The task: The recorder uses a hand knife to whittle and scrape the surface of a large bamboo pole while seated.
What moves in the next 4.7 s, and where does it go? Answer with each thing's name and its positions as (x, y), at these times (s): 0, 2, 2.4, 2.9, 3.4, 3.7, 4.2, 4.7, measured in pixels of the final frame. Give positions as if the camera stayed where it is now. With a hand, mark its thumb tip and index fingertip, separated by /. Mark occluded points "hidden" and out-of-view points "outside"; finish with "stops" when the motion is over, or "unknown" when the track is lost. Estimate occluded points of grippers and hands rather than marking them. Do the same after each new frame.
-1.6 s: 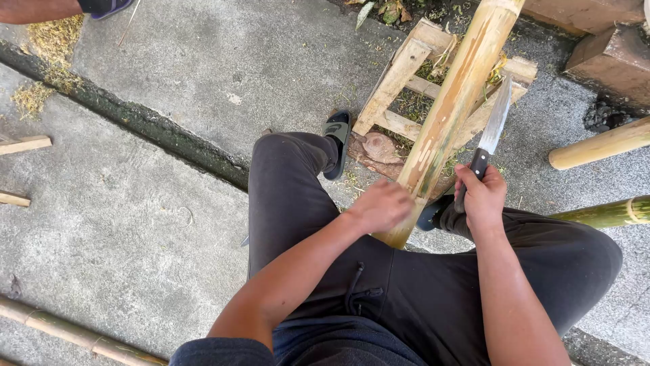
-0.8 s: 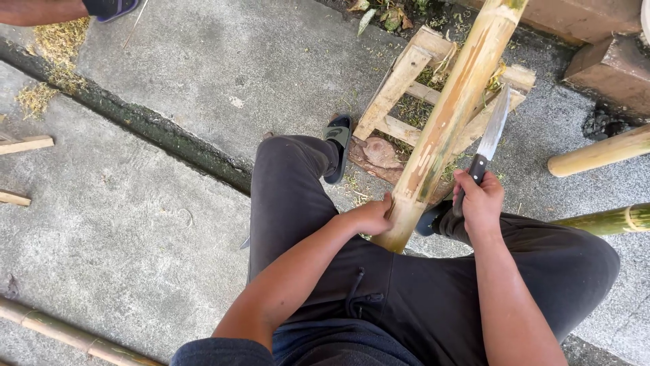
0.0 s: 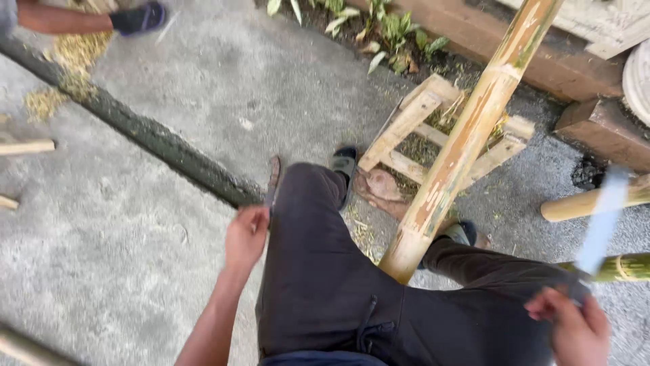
knife with dark wooden handle: (589, 259) (528, 346) (443, 293) (398, 302) (404, 307) (407, 303) (404, 298) (405, 289)
large scraped bamboo pole: (470, 137) (470, 137) (470, 137) (440, 151) (449, 155) (444, 157) (447, 161) (434, 165)
left hand: (266, 215)/(267, 211) outside/(421, 361) (365, 239)/(374, 217) (366, 269)/(369, 261) (379, 221)/(371, 224) (369, 219)/(363, 219) (369, 224)/(367, 228) (368, 218)/(372, 228)
right hand: (552, 293)/(547, 296) outside (440, 324)/(455, 326) (401, 336)/(407, 318) (414, 336)/(417, 317) (423, 357)/(420, 318) (418, 320)/(416, 307) (419, 313)/(416, 306)

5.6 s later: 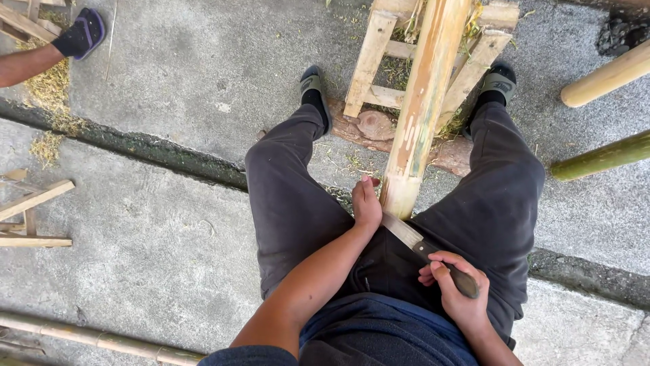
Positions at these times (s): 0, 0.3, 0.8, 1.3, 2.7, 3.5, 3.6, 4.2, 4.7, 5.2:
knife with dark wooden handle: (417, 243) (417, 244) (416, 244) (418, 242) (419, 243) (420, 241) (420, 241) (422, 233) (424, 244) (425, 231)
large scraped bamboo pole: (422, 104) (422, 106) (422, 108) (422, 110) (423, 118) (423, 121) (423, 121) (423, 125) (424, 121) (426, 119)
left hand: (365, 177)/(376, 183) (362, 177)/(379, 182) (361, 177)/(379, 183) (359, 175)/(379, 182) (363, 173)/(387, 180) (361, 172)/(385, 180) (360, 173)/(385, 180) (357, 168)/(384, 180) (363, 176)/(388, 183) (363, 164)/(389, 176)
right hand: (436, 265)/(431, 258) (435, 264)/(428, 258) (434, 268)/(428, 262) (437, 265)/(431, 260) (438, 266)/(433, 261) (442, 264)/(435, 259) (441, 265)/(434, 260) (443, 261)/(436, 256) (447, 269)/(440, 264) (447, 255)/(441, 251)

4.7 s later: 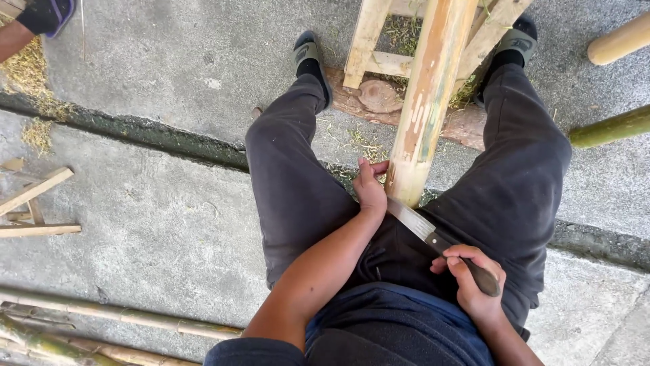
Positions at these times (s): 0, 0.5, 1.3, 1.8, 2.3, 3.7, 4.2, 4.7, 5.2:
knife with dark wooden handle: (429, 234) (429, 221) (433, 215) (432, 217) (432, 211) (430, 220) (436, 221) (436, 219) (432, 216)
left hand: (360, 160)/(388, 164) (360, 147)/(389, 158) (362, 145)/(391, 157) (364, 145)/(392, 158) (362, 140)/(392, 156) (366, 146)/(394, 148) (369, 148)/(394, 149) (368, 146)/(396, 148) (365, 143)/(393, 152)
right hand: (453, 259)/(446, 254) (453, 246)/(447, 242) (462, 239)/(454, 234) (459, 243)/(451, 238) (460, 236)/(451, 229) (458, 246)/(449, 240) (466, 247)/(457, 239) (467, 246)/(457, 237) (460, 241)/(452, 236)

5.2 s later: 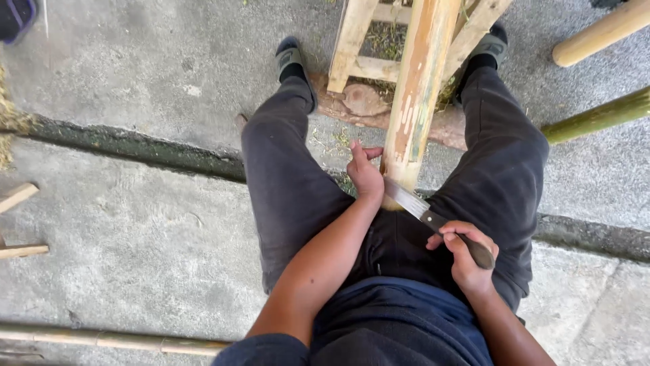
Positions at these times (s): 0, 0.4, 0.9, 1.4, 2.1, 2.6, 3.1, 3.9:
left hand: (353, 144)/(380, 152) (356, 138)/(382, 149) (352, 135)/(381, 150) (349, 138)/(380, 149) (354, 140)/(380, 143) (357, 131)/(384, 136) (357, 139)/(381, 140) (360, 126)/(388, 130)

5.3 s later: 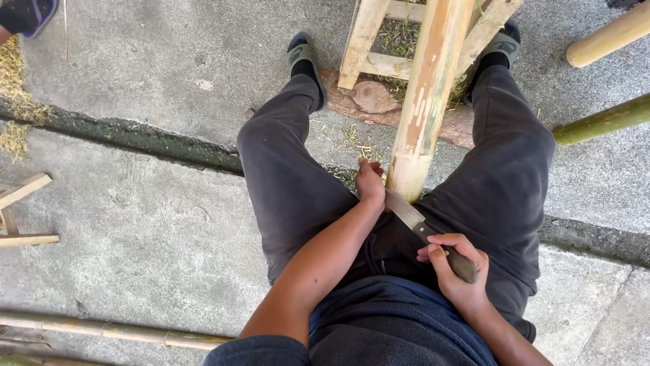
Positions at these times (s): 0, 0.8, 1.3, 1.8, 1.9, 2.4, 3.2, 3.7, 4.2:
knife with dark wooden handle: (417, 224) (421, 224) (422, 219) (421, 216) (422, 217) (423, 209) (424, 209) (424, 203) (424, 194)
left hand: (361, 159)/(380, 165) (363, 156)/(385, 162) (363, 155)/(385, 158) (360, 150)/(382, 154) (365, 152)/(386, 157) (364, 141)/(387, 146) (367, 144)/(388, 149) (365, 138)/(388, 142) (366, 129)/(390, 131)
right hand: (432, 247)/(430, 242) (438, 247)/(434, 243) (441, 243)/(435, 240) (443, 234)/(437, 231) (442, 242)/(437, 239) (443, 233)/(438, 231) (445, 231)/(440, 228) (445, 226)/(439, 224) (442, 218)/(436, 215)

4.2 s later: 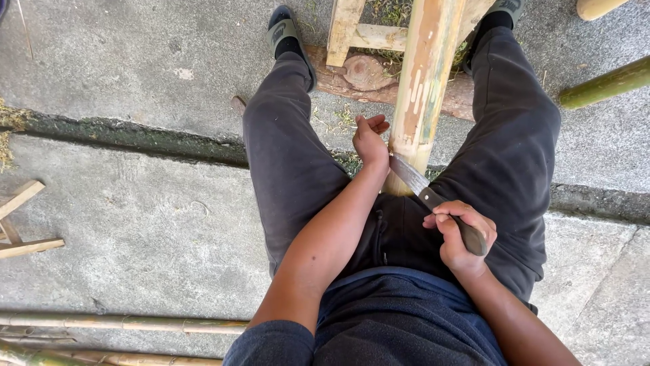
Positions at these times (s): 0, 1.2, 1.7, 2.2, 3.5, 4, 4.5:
left hand: (358, 118)/(383, 119) (344, 131)/(364, 124) (356, 134)/(373, 132) (357, 128)/(375, 127) (358, 134)/(367, 129) (355, 145)/(365, 144) (363, 139)/(373, 137)
right hand: (444, 213)/(437, 211) (446, 226)/(440, 221) (441, 223)/(435, 221) (440, 215)/(436, 215) (455, 214)/(448, 211) (447, 224)/(440, 221) (434, 221)/(428, 220)

